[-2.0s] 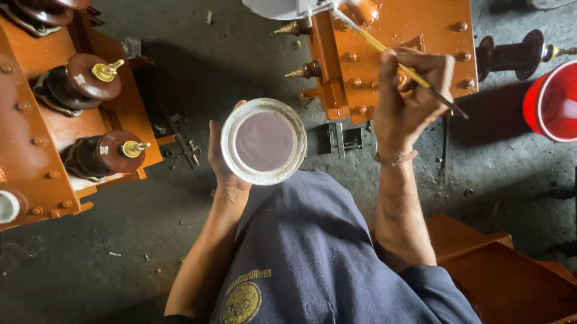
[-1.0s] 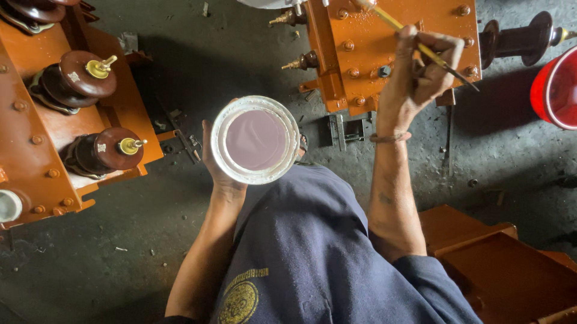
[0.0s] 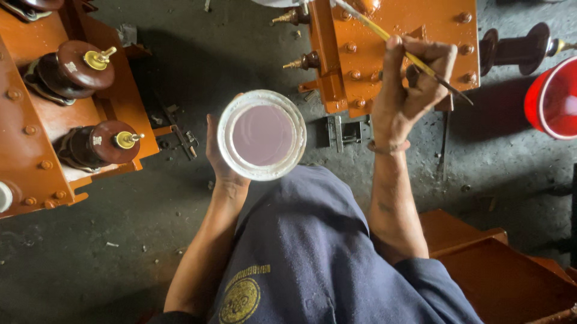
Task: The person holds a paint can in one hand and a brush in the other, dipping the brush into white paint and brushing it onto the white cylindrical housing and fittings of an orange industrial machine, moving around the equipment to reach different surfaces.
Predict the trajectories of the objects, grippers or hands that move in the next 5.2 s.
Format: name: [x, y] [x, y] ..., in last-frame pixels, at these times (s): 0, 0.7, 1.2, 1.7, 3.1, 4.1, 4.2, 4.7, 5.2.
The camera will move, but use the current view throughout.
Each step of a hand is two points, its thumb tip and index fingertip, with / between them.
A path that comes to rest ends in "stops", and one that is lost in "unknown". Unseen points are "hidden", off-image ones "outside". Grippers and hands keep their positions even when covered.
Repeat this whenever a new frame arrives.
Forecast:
open paint can: [261, 135] [265, 135] [259, 136] [235, 135] [224, 126] [233, 128] [232, 128] [220, 129] [225, 122]
thin yellow-handled paintbrush: [405, 52] [420, 52] [399, 56] [343, 56] [382, 70] [372, 86] [368, 86] [380, 73] [388, 66]
left hand: [208, 119]/[241, 102] [210, 120]/[244, 103] [207, 121]/[238, 110] [189, 113]/[220, 107] [179, 97]/[214, 95] [184, 101]/[221, 98] [183, 101]/[221, 98] [174, 100]/[209, 100] [181, 94]/[214, 93]
right hand: [399, 42]/[410, 51] [400, 38]/[413, 45] [402, 50]/[407, 56] [360, 53]/[350, 47] [394, 67]/[394, 70] [368, 74]/[375, 85] [368, 75]/[375, 85] [388, 60]/[390, 66] [387, 59]/[397, 69]

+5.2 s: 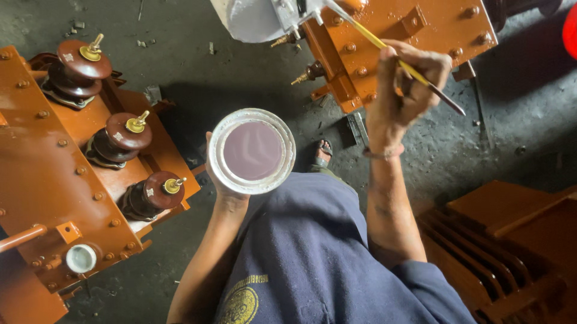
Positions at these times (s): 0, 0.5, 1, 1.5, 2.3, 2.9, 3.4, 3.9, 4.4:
open paint can: [252, 151] [263, 146] [259, 145] [258, 142] [253, 147] stops
thin yellow-handled paintbrush: [394, 57] [377, 61] [375, 59] [355, 64] [357, 76] [340, 59] [331, 64] [358, 69] [328, 79]
left hand: [207, 138]/[236, 128] [216, 134]/[246, 122] [211, 134]/[241, 122] [208, 132]/[238, 121] [207, 136]/[237, 126] [205, 136]/[233, 124] stops
right hand: [391, 51]/[404, 57] [380, 55]/[391, 63] [365, 50]/[378, 58] [348, 58]/[360, 64] [351, 65]/[363, 75] [358, 54]/[353, 59] [345, 57]/[339, 56] [360, 62]/[365, 69] [334, 73]/[344, 79]

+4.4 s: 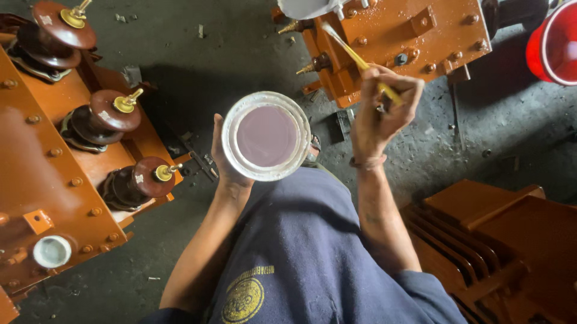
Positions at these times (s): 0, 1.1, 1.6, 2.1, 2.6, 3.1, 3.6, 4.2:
open paint can: [266, 136] [255, 138] [254, 142] [261, 144] [268, 145] [272, 151] [284, 147] [297, 145]
thin yellow-handled paintbrush: [370, 71] [344, 57] [354, 53] [379, 52] [379, 48] [363, 50] [376, 55] [401, 64]
left hand: [214, 118]/[249, 107] [205, 117]/[240, 107] [205, 123]/[238, 113] [213, 128]/[244, 118] [223, 132]/[249, 121] [229, 140]/[251, 129] [235, 142]/[262, 126] [246, 141]/[274, 124]
right hand: [378, 65]/[386, 73] [361, 47]/[351, 49] [374, 40]/[362, 46] [392, 38]/[399, 40] [391, 34]/[396, 37] [379, 42]/[379, 47] [381, 50]/[400, 57] [387, 54]/[408, 61]

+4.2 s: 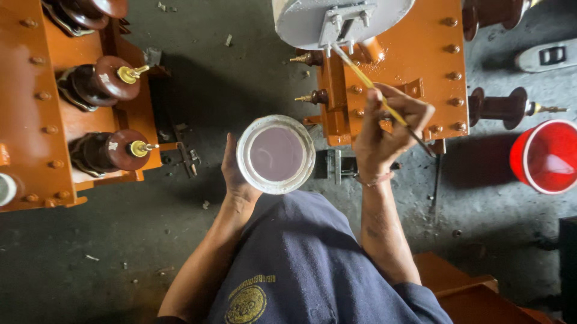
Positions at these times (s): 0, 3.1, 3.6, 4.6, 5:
open paint can: [275, 154] [270, 275] [334, 281] [342, 260] [294, 240]
thin yellow-handled paintbrush: [383, 101] hidden outside [452, 191] [387, 154]
left hand: [228, 135]/[260, 128] [217, 273]/[239, 255] [296, 259]/[327, 247] [306, 236]/[341, 226] [272, 204]/[308, 195]
right hand: [372, 88]/[390, 100] [491, 227]/[478, 222] outside [461, 192]/[459, 192] [394, 155]/[397, 161]

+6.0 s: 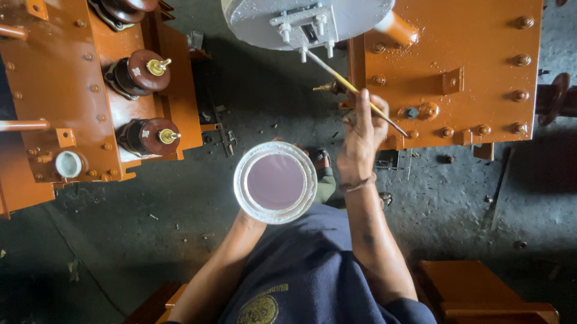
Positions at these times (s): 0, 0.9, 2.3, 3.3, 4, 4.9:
open paint can: [275, 182] [285, 176] hidden [305, 175] [299, 173] [304, 166]
thin yellow-handled paintbrush: [356, 93] [373, 90] [370, 90] [386, 109] [403, 87] [457, 82]
right hand: [366, 90]/[366, 94] [381, 88]/[382, 96] [381, 88]/[378, 91] [372, 92]/[384, 102] [413, 84]/[413, 86] [435, 70]/[475, 84]

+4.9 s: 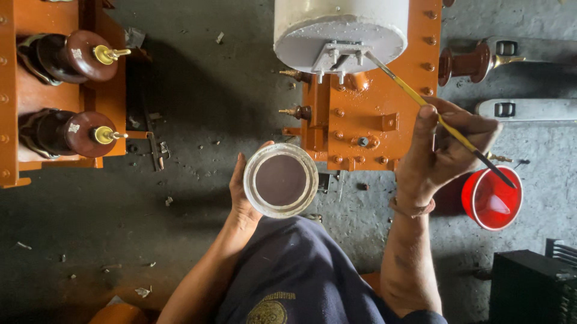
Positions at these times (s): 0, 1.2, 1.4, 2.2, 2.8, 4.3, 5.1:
open paint can: [280, 180] [279, 178] [279, 177] [271, 184] [272, 183] [477, 240] outside
thin yellow-handled paintbrush: [440, 120] [438, 113] [443, 113] [365, 119] [406, 108] outside outside
left hand: [240, 154]/[271, 146] [238, 151]/[270, 142] [238, 151]/[269, 142] [236, 158]/[268, 147] [238, 155]/[269, 146] [484, 217]/[502, 221] outside
right hand: [429, 110]/[449, 123] [421, 96]/[441, 105] [431, 99]/[449, 106] [375, 115]/[382, 122] [414, 104]/[419, 116] outside outside

